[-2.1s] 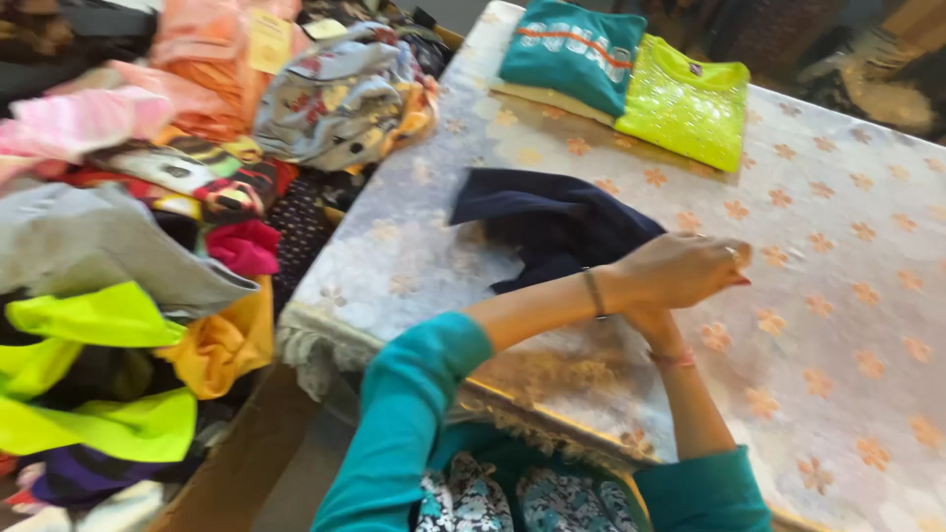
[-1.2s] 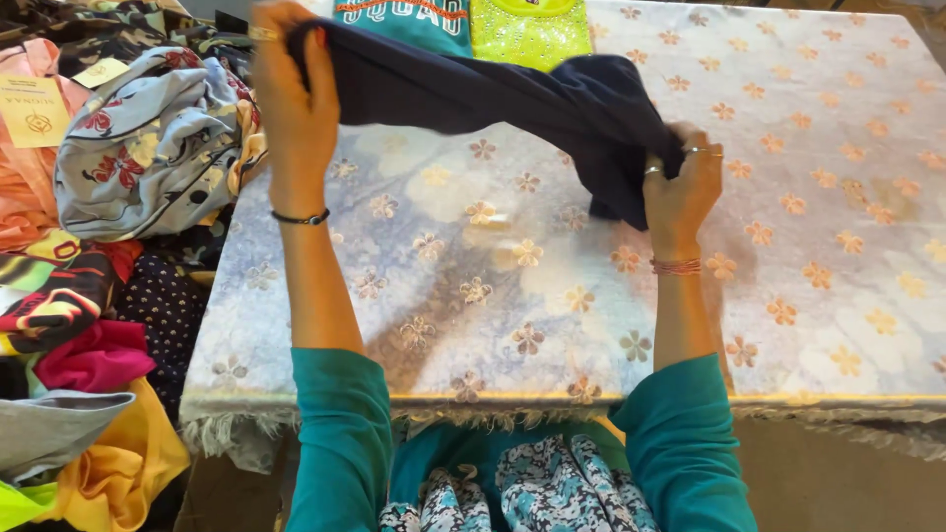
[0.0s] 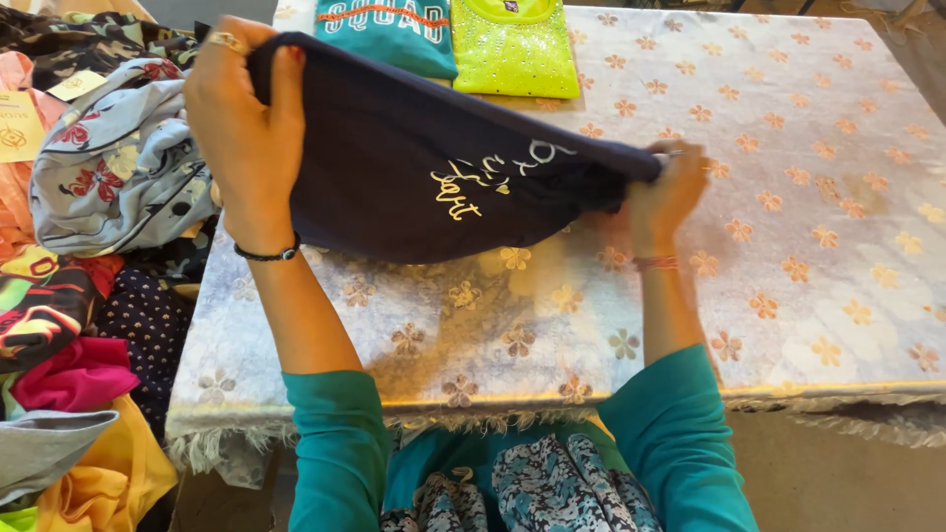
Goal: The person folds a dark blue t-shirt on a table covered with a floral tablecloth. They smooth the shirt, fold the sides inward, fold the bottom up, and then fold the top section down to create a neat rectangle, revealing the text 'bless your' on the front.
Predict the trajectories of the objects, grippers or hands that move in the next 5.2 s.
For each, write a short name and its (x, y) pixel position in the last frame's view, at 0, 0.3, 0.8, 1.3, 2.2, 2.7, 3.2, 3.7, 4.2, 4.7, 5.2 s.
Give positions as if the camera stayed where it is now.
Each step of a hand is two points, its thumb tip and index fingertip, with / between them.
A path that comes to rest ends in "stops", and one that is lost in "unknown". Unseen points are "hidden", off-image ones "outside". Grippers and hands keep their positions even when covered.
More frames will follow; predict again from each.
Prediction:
dark blue t-shirt: (429, 166) (415, 191) (412, 191) (414, 193) (467, 165) (513, 272) (571, 71) (491, 137) (498, 168) (503, 209) (503, 203)
left hand: (289, 54)/(279, 63) (237, 85)/(238, 84) (258, 81)/(260, 81) (269, 96)/(272, 90) (299, 98)/(293, 71) (257, 156)/(256, 142) (341, 32)/(335, 16) (309, 193)/(325, 182) (321, 191)/(342, 185) (347, 178)/(335, 194) (345, 163)/(332, 171)
right hand: (646, 177)/(652, 155) (692, 158)/(688, 149) (587, 177)/(585, 175) (541, 217)/(535, 198) (698, 148)/(710, 141) (812, 218)/(802, 208) (800, 79)/(809, 53) (684, 213)/(664, 216) (686, 247)/(658, 238) (658, 204)/(677, 209) (674, 216)/(695, 226)

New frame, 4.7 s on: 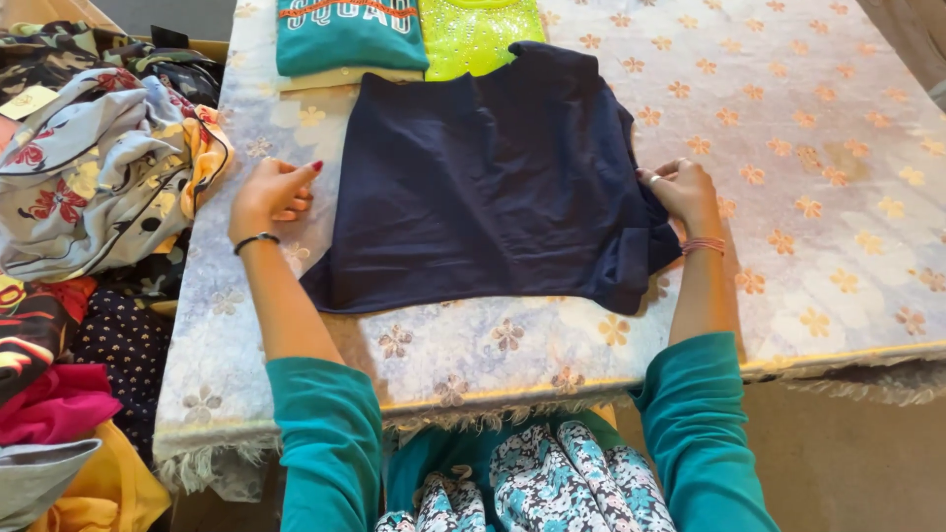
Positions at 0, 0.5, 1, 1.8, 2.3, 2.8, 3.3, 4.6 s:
dark blue t-shirt: (485, 189) (484, 183) (475, 181) (465, 224) (468, 235) (464, 251) (465, 255) (445, 242)
left hand: (321, 167)/(311, 185) (318, 151)/(305, 161) (331, 184)/(294, 162) (221, 328)/(200, 321) (320, 141)/(284, 139) (329, 138)/(340, 136) (354, 145)/(368, 133) (282, 134)/(275, 125)
right hand: (640, 175)/(660, 179) (657, 187)/(679, 195) (597, 248)/(615, 199) (692, 393)/(677, 375) (603, 108)/(614, 112) (576, 80)/(567, 91) (598, 88)/(598, 60) (575, 96)/(565, 85)

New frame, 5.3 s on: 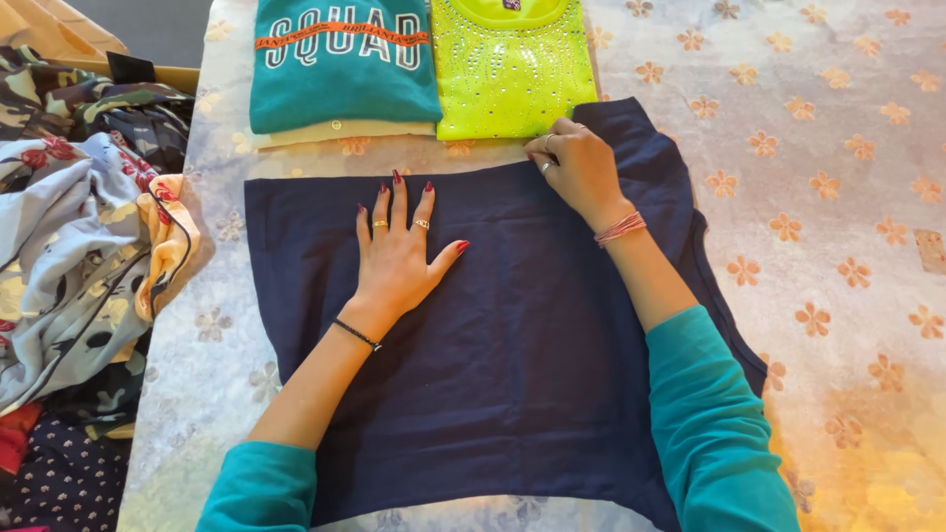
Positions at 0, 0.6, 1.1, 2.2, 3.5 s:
dark blue t-shirt: (488, 325) (482, 324) (499, 311) (499, 311) (490, 305)
left hand: (462, 246)/(425, 186) (466, 245)/(431, 186) (462, 241)/(429, 184) (468, 220)/(438, 169) (447, 236)/(421, 188)
right hand: (532, 154)/(529, 151) (698, 107)/(699, 97) (734, 155)/(786, 136) (879, 165)/(906, 152) (590, 190)/(614, 130)

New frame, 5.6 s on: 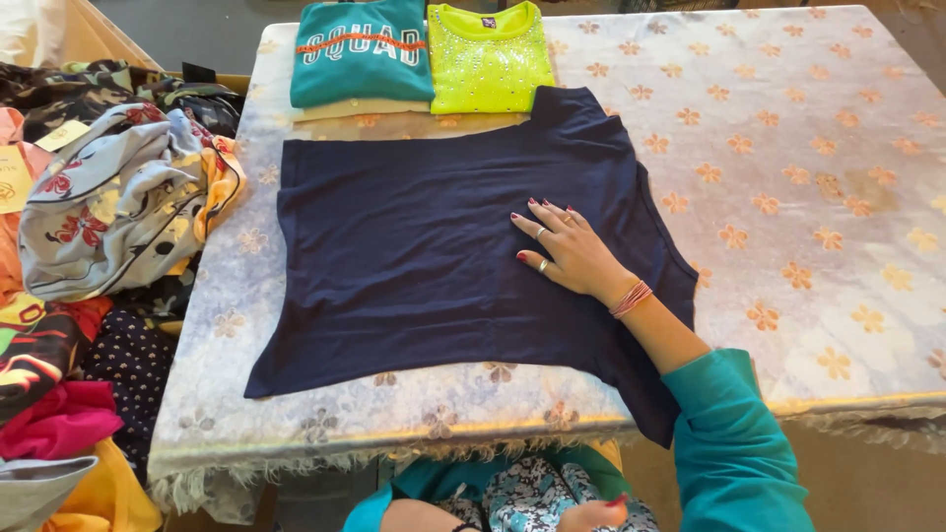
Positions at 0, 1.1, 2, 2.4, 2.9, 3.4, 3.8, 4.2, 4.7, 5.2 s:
dark blue t-shirt: (473, 248) (464, 250) (474, 251) (483, 247) (473, 232) (469, 217) stops
left hand: outside/(652, 505) (265, 357)/(240, 353) (297, 193)/(257, 169) (384, 381)/(378, 319) (299, 329)/(305, 314) (283, 261)/(290, 248) (283, 277)/(287, 260) (296, 282)/(294, 260) (410, 304)/(399, 247) (407, 302)/(401, 249)
right hand: (522, 258)/(514, 216) (541, 274)/(534, 234) (579, 358)/(575, 308) (688, 433)/(661, 374) (687, 260)/(677, 256) (642, 208)/(652, 221) (639, 213)/(645, 208) (634, 244)/(646, 222) (630, 252)/(653, 232) (614, 228)/(631, 197)

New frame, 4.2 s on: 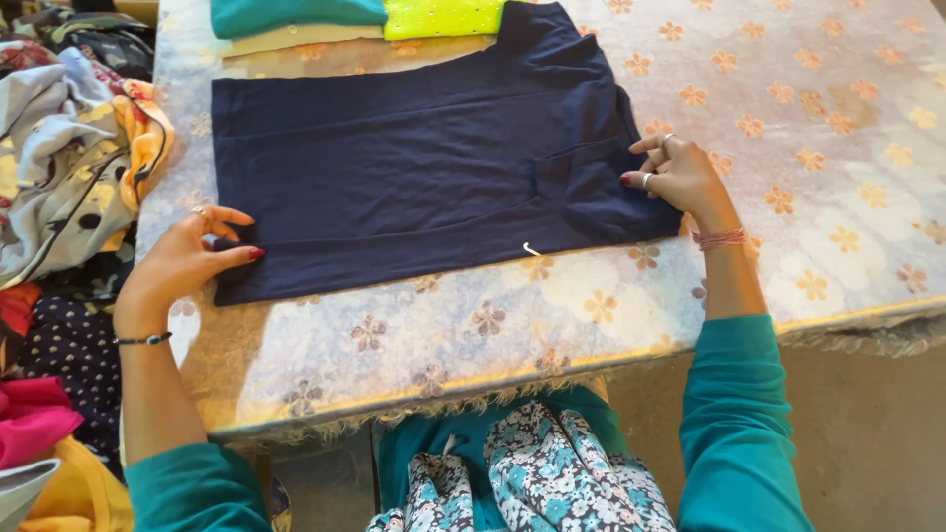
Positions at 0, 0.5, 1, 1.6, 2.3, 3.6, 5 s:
dark blue t-shirt: (440, 170) (439, 164) (438, 163) (428, 166) (433, 164) (431, 175) (416, 144)
left hand: (257, 256)/(250, 230) (389, 269)/(369, 205) (386, 266)/(371, 208) (386, 267)/(368, 206) (257, 195)/(211, 161) (277, 94)/(270, 71) (237, 122)/(239, 117)
right hand: (624, 179)/(636, 153) (621, 189)/(644, 164) (607, 164)/(625, 126) (601, 183)/(628, 118) (606, 167)/(640, 119) (541, 18)/(540, 4) (570, 101)/(568, 92)

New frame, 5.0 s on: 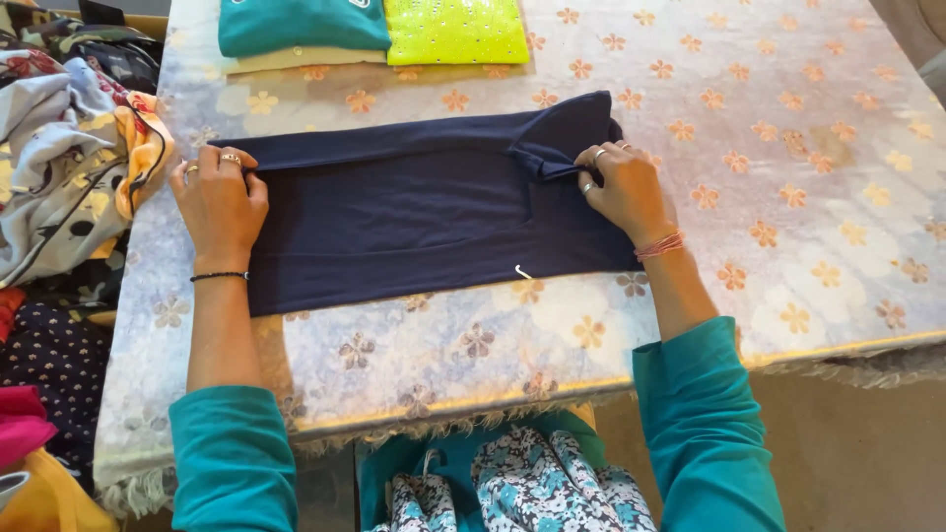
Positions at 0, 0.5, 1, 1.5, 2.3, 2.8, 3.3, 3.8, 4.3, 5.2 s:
dark blue t-shirt: (429, 207) (439, 216) (434, 212) (435, 205) (435, 195) (417, 198) (414, 196) (419, 189) (417, 188) (406, 198)
left hand: (247, 177)/(249, 172) (368, 166)/(331, 121) (324, 166)/(263, 137) (328, 164)/(272, 132) (378, 168)/(360, 133) (580, 185)/(582, 161) (537, 95)/(538, 100) (543, 90)/(544, 93) (564, 107)/(563, 95) (571, 161)/(574, 153)
right hand: (582, 175)/(581, 166) (547, 137)/(542, 100) (559, 138)/(606, 102) (594, 196)/(598, 163) (639, 135)/(637, 135) (653, 138)/(642, 142) (577, 162)/(583, 151) (589, 140)/(596, 126) (600, 139)/(581, 141) (617, 121)/(606, 109)

